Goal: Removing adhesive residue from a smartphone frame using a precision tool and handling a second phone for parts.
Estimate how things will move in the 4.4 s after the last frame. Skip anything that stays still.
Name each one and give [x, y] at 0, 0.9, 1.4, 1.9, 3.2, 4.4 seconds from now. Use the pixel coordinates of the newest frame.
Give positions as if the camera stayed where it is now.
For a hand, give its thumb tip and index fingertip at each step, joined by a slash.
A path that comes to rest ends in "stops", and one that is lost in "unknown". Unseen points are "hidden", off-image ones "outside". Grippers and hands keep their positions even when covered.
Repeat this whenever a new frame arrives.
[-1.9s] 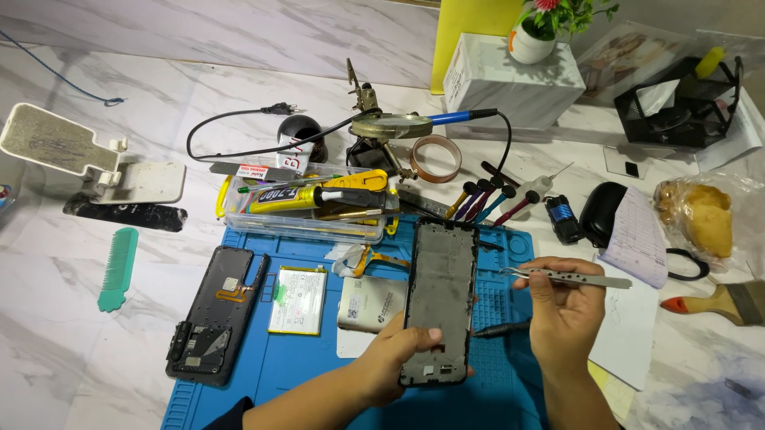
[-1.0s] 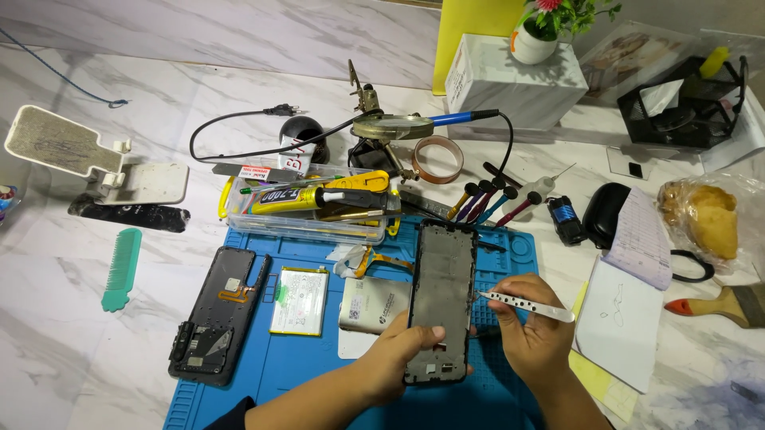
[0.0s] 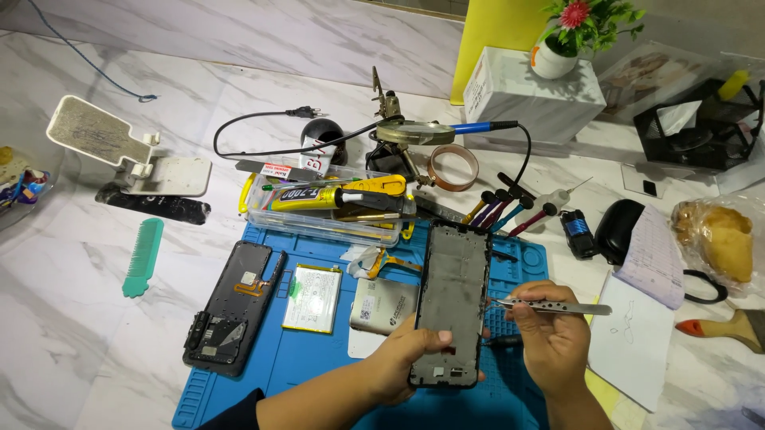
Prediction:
disassembled black smartphone frame: [452, 303] [461, 311] [464, 315] [455, 307] [452, 305] [447, 308]
silver metal tweezers: [555, 307] [551, 290] [548, 285] [557, 288] [551, 308] [545, 308]
left hand: [452, 332]/[473, 311] [458, 347]/[477, 313] [461, 353]/[485, 334] [458, 337]/[476, 307] [455, 328]/[475, 307] [450, 326]/[466, 309]
right hand: [518, 306]/[523, 297] [523, 294]/[524, 292] [520, 293]/[520, 286] [528, 288]/[529, 286] [512, 304]/[521, 293] [507, 307]/[515, 298]

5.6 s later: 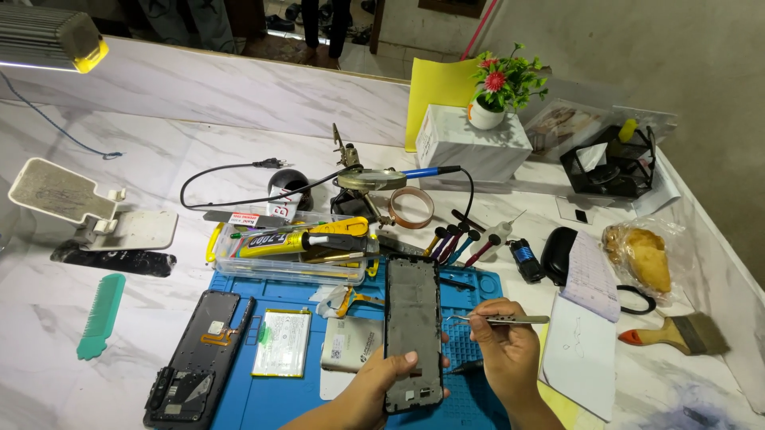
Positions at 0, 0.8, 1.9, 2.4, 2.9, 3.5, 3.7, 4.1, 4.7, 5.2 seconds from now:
disassembled black smartphone frame: [414, 332] [414, 328] [416, 330] [416, 330] [415, 329] [412, 325] [403, 316] [403, 310] [417, 317] [378, 366]
silver metal tweezers: [502, 319] [507, 337] [502, 331] [500, 332] [501, 336] [497, 341] [501, 333] [443, 312] stops
left hand: [418, 346]/[442, 335] [381, 322]/[436, 323] [387, 323]/[437, 323] [387, 323]/[437, 323] [389, 323]/[437, 325] [389, 322]/[437, 330] [385, 321]/[432, 330] [407, 340]/[422, 311] [319, 276]/[318, 234] [213, 254]/[215, 203]
right hand: [475, 319]/[478, 315] [481, 332]/[482, 326] [475, 325]/[479, 317] [474, 325]/[477, 318] [475, 323]/[478, 317] [466, 333]/[470, 323] [477, 332]/[471, 342] [424, 353]/[427, 329] [451, 341]/[453, 323] [401, 388]/[396, 389]

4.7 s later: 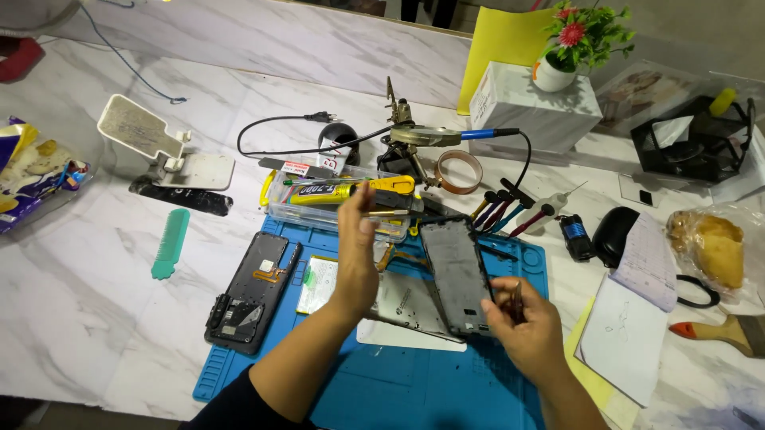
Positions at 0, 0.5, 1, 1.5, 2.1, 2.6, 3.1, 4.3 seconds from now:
disassembled black smartphone frame: [457, 275] [414, 314] [414, 319] [420, 328] [425, 332] stops
glossy blue smartphone: hidden hidden hidden hidden hidden hidden outside [529, 241]
clear printed phone case: hidden hidden hidden hidden hidden hidden outside [529, 241]
left hand: [365, 223]/[366, 185] [268, 193]/[270, 147] [281, 181]/[313, 190] [367, 213]/[413, 203] [300, 79]/[244, 19] [275, 37]/[226, 26] outside/[236, 1] [459, 273]/[475, 256]
right hand: [486, 306]/[490, 289] [432, 342]/[428, 342] [430, 346]/[435, 316] [461, 320]/[459, 289] [459, 318]/[467, 284] [461, 322]/[463, 292] [457, 324]/[457, 298] [548, 350]/[545, 252]

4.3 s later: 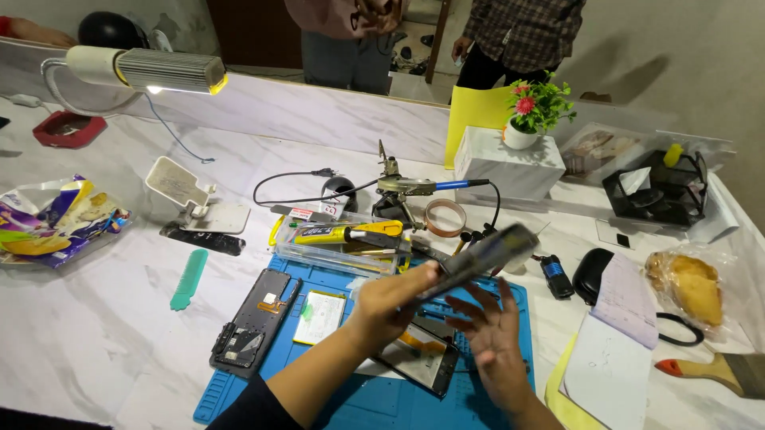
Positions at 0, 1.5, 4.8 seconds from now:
glossy blue smartphone: [476, 263] [481, 329] [507, 387]
clear printed phone case: [476, 263] [483, 326] [515, 386]
left hand: [423, 292]/[431, 274] [444, 343]/[436, 293] outside/[512, 386]
right hand: [489, 350]/[498, 276] [551, 344]/[513, 296] [538, 336]/[533, 353]

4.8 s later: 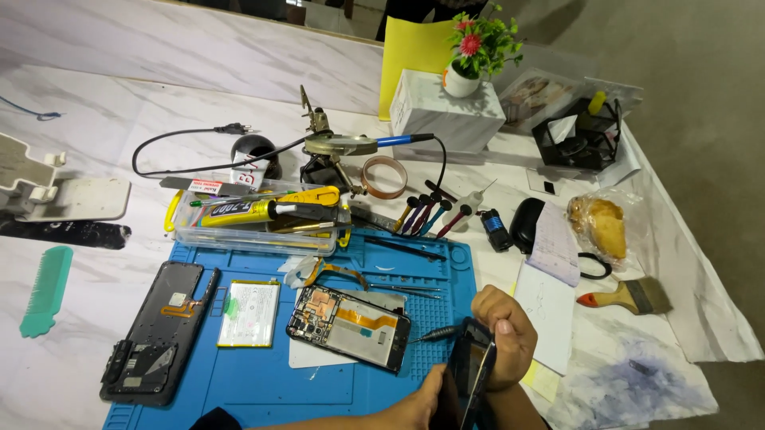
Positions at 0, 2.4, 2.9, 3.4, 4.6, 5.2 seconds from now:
glossy blue smartphone: [466, 373] [240, 235] [245, 228] [264, 235] [268, 249] [281, 257]
clear printed phone case: [475, 373] hidden hidden [397, 297] stops
left hand: outside/[465, 360] [192, 200]/[255, 192] [184, 214]/[257, 196] [213, 214]/[261, 195] [213, 229]/[292, 233] [243, 246]/[312, 265]

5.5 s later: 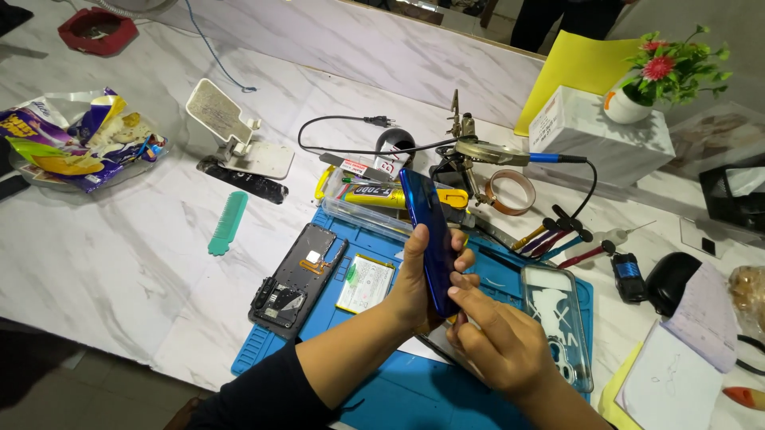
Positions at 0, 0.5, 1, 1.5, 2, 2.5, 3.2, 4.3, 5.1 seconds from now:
glossy blue smartphone: [429, 242] [424, 237] [408, 226] [396, 218] [311, 178] [305, 172] [288, 164] [392, 217] [400, 228]
clear printed phone case: [556, 326] [556, 326] [556, 326] [586, 324] [568, 339] stops
black-handled blade tool: [454, 215] [454, 215] [454, 215] [454, 215] [454, 215] [436, 216] [442, 218] [476, 305] [464, 339]
left hand: [421, 228]/[455, 249] [430, 229]/[427, 204] [384, 218]/[433, 227] [371, 213]/[430, 218] [289, 191]/[348, 177] [277, 176]/[339, 172] [264, 166]/[318, 162] [370, 199]/[420, 217] [385, 217]/[399, 171]
right hand: [448, 326]/[469, 334] [465, 319]/[476, 315] [574, 376]/[569, 345] [556, 375]/[564, 353] [515, 356]/[515, 323] [469, 237]/[466, 219] [489, 239]/[489, 230] [469, 301]/[451, 280] [431, 320]/[447, 311]

